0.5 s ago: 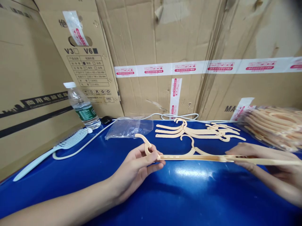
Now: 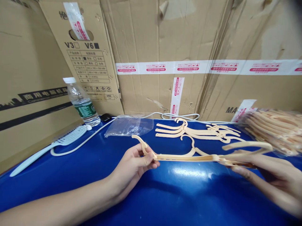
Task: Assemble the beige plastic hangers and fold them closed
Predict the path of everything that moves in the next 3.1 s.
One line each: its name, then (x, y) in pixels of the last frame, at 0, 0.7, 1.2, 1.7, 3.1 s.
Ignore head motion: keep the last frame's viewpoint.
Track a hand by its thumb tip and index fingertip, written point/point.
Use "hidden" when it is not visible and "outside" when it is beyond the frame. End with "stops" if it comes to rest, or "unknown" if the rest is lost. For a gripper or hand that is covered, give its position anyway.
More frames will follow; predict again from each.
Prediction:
beige plastic hanger: (216, 158) (212, 156) (210, 140) (207, 139) (196, 153)
beige hanger end piece: (143, 146) (140, 146) (138, 146) (147, 158) (145, 158)
left hand: (162, 152)/(154, 157) (159, 152)/(149, 156) (160, 148)/(152, 150) outside outside/(186, 198)
right hand: (233, 169)/(223, 160) (234, 178)/(223, 166) (232, 173)/(223, 160) (233, 163)/(228, 158) (228, 164)/(226, 165)

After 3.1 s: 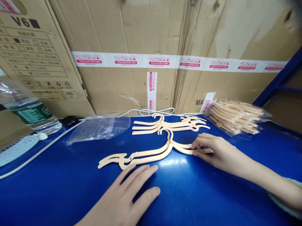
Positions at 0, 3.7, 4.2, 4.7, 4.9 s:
beige hanger end piece: (119, 161) (120, 163) (108, 171) stops
right hand: (195, 150)/(193, 152) (195, 151)/(189, 142) (199, 116)/(196, 115) (184, 115)/(185, 114) (183, 112)/(185, 111)

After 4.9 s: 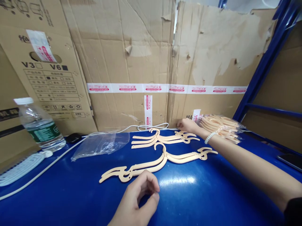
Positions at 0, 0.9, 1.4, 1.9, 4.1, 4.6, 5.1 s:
beige plastic hanger: (157, 141) (157, 141) (158, 137) (175, 137) (169, 158) (171, 143) (168, 159)
beige hanger end piece: (178, 129) (145, 165) (132, 169) (116, 158) (111, 164) (115, 170) (122, 181)
left hand: (161, 195)/(157, 194) (151, 164)/(150, 176) (144, 167)/(139, 176) (132, 159)/(129, 165) (130, 166)/(121, 173) (138, 171)/(135, 168) outside/(170, 208)
right hand: (176, 126)/(178, 126) (168, 144)/(168, 145) (172, 140)/(174, 140) (187, 149)/(183, 146) (185, 168)/(181, 165) (189, 161)/(185, 158) (187, 166)/(190, 168)

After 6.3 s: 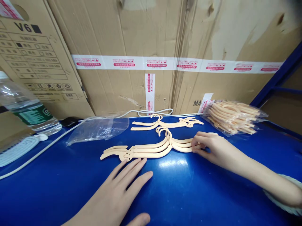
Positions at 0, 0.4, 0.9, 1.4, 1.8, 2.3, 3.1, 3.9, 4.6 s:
beige hanger end piece: hidden hidden hidden hidden hidden hidden (180, 116) (125, 161) (107, 154)
left hand: (148, 211)/(154, 176) (148, 213)/(155, 179) (142, 206)/(155, 180) (143, 208)/(155, 180) (143, 213)/(156, 181) (141, 199)/(155, 182) (143, 200)/(155, 188) (136, 163)/(135, 167) (128, 159)/(125, 158)
right hand: (195, 148)/(194, 150) (214, 121)/(213, 123) (214, 124)/(215, 125) (217, 122)/(218, 126) (215, 123)/(216, 130) (202, 123)/(202, 128) (177, 117)/(178, 117) (154, 149)/(151, 147) (172, 124)/(174, 124)

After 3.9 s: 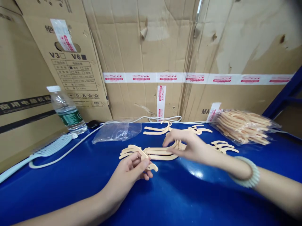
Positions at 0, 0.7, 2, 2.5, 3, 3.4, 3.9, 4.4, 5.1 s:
beige plastic hanger: (168, 130) (169, 127) (217, 106) (203, 134) (202, 130) (200, 143) (199, 154) (194, 167) (186, 138)
beige hanger end piece: (144, 156) (131, 150) (130, 150) (130, 151) (129, 149) (128, 146) (129, 149) (125, 149) (130, 150)
left hand: (153, 158)/(151, 163) (147, 155)/(143, 154) (148, 152)/(145, 153) (147, 153)/(145, 153) (146, 150)/(144, 153) (142, 150)/(137, 155) (144, 154)/(140, 156) (142, 154)/(133, 158) (155, 175)/(157, 168)
right hand: (167, 148)/(165, 147) (181, 130)/(183, 130) (205, 141)/(197, 139) (204, 142)/(199, 147) (206, 143)/(206, 142) (204, 149)/(199, 146) (208, 154)/(200, 150) (205, 170)/(195, 164) (196, 155)/(190, 148)

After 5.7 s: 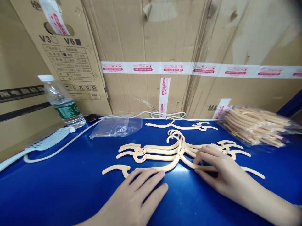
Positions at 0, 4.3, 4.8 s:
beige hanger end piece: (124, 169) (133, 164) (133, 164)
right hand: (200, 166)/(197, 170) (191, 123)/(192, 123) (190, 120)/(192, 120)

